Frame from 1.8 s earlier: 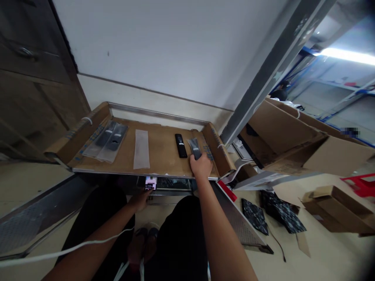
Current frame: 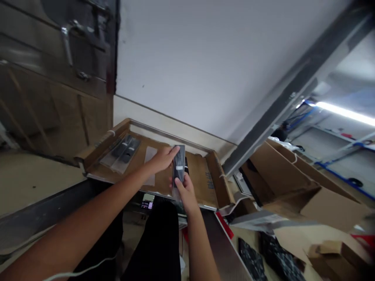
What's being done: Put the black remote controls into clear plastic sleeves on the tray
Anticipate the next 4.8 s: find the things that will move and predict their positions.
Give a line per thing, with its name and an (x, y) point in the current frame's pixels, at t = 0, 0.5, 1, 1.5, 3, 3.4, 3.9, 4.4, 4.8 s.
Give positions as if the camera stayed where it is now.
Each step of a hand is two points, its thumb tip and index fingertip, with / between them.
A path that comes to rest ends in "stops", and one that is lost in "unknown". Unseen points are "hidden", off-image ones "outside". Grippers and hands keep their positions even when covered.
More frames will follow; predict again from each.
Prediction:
black remote control: (179, 167) (194, 166) (188, 170) (187, 171) (183, 164) stops
clear plastic sleeve: (179, 167) (196, 164) (192, 166) (190, 166) (153, 172) (156, 167) (192, 165) (168, 165) (166, 161)
left hand: (181, 147)/(178, 158) (201, 148)/(200, 152) (201, 152)/(196, 149) (196, 149)/(190, 153) (148, 150)/(145, 147) (144, 149)/(140, 144) (151, 157)/(151, 156) (158, 152)/(158, 152) (157, 156)/(159, 153)
right hand: (176, 178)/(176, 174) (181, 175)/(184, 173) (180, 175)/(183, 173) (178, 175)/(182, 175) (171, 167)/(169, 164) (165, 172)/(163, 173) (193, 174)/(195, 170) (169, 173)/(170, 165) (169, 169)/(168, 162)

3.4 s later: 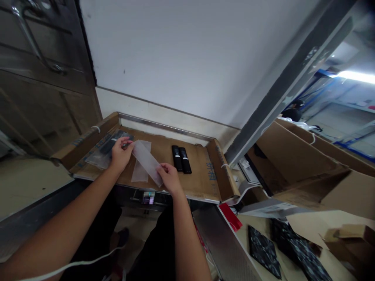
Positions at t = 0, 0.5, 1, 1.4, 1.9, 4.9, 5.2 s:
clear plastic sleeve: (147, 162) (188, 157) (161, 159) (159, 155) (152, 161) stops
black remote control: (120, 146) (120, 146) (120, 146) (120, 146) (120, 146) (120, 146) (127, 146)
clear plastic sleeve: (107, 160) (107, 160) (107, 160) (107, 160) (107, 160) (107, 160) (123, 154)
left hand: (134, 144)/(130, 139) (143, 153)/(144, 151) (151, 146)/(152, 146) (150, 150)/(153, 147) (150, 152)/(151, 146) unknown
right hand: (157, 167)/(156, 169) (190, 167)/(193, 162) (163, 168)/(164, 159) (162, 163)/(162, 156) (163, 162)/(159, 159) (171, 159)/(167, 161) (170, 160)/(167, 162)

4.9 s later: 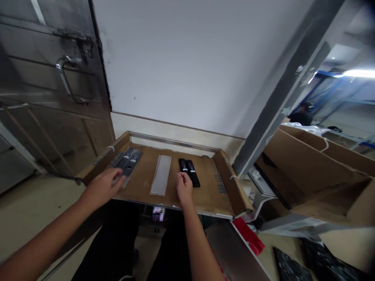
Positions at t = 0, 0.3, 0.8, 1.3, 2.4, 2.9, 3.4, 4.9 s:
black remote control: (131, 162) (137, 163) (142, 163) (141, 161) (149, 191) (138, 182) (161, 188) (213, 176)
clear plastic sleeve: (128, 167) (133, 171) (141, 170) (140, 168) (149, 201) (140, 191) (164, 197) (137, 171)
right hand: (178, 174)/(175, 176) (178, 174)/(175, 177) (165, 206)/(164, 214) (165, 201)/(163, 205) (149, 208)/(148, 208) unknown

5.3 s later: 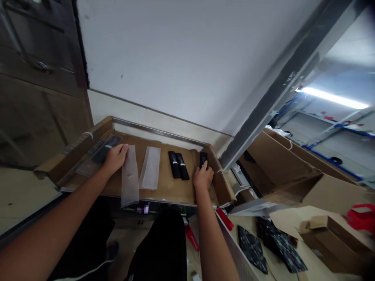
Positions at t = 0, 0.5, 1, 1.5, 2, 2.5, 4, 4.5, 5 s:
clear plastic sleeve: (129, 176) (130, 176) (129, 176) (128, 173) (136, 166) (126, 166) (158, 163) stops
black remote control: (105, 150) (105, 150) (105, 150) (105, 150) (105, 150) (105, 150) (105, 150) (116, 153) (116, 159)
clear plastic sleeve: (99, 156) (99, 156) (99, 156) (99, 156) (99, 156) (99, 156) (99, 156) (106, 159) (110, 171)
left hand: (128, 145)/(126, 154) (128, 146)/(126, 154) (127, 146)/(128, 150) (125, 151)/(129, 148) (125, 153)/(129, 143) (121, 152)/(125, 146) (127, 150)/(128, 148) (122, 154)/(121, 148) (127, 159)/(123, 159)
right hand: (200, 168)/(205, 162) (199, 169)/(198, 167) (198, 171)/(198, 168) (199, 172)/(198, 169) (198, 170)/(197, 170) (125, 187)/(134, 176) (173, 170)/(170, 170) (171, 170)/(170, 171) unknown

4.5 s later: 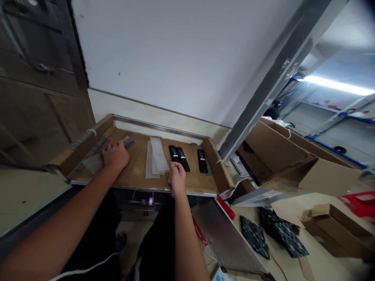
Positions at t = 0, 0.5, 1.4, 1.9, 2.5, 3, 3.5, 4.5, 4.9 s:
black remote control: (119, 148) (120, 154) (121, 218) (122, 218) (123, 217) (123, 217) (123, 217) (125, 220) (127, 221)
clear plastic sleeve: (110, 155) (115, 164) (122, 224) (122, 224) (123, 223) (123, 223) (123, 224) (125, 225) (126, 224)
left hand: (125, 150)/(124, 144) (130, 153)/(126, 154) (109, 182)/(107, 206) (115, 185)/(111, 201) (114, 185)/(110, 202) (113, 185)/(109, 202) (112, 185)/(108, 203) (118, 190)/(120, 193) (119, 189)/(117, 189)

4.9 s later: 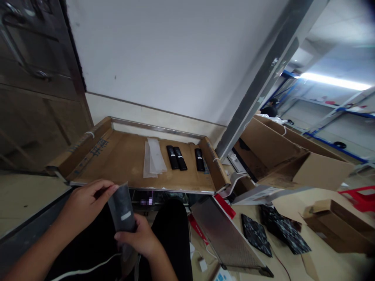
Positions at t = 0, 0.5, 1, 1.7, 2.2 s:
black remote control: (125, 219) (125, 222) (127, 221) (126, 234) (187, 191)
clear plastic sleeve: (125, 222) (124, 221) (124, 216) (122, 214) (127, 160)
left hand: (117, 188)/(115, 189) (123, 191)/(122, 193) (121, 185)/(122, 188) (126, 178)/(122, 183) (124, 137)/(122, 145)
right hand: (112, 240)/(119, 223) (113, 241)/(119, 230) (114, 240)/(121, 229) (112, 253)/(119, 241) (175, 199)/(181, 196)

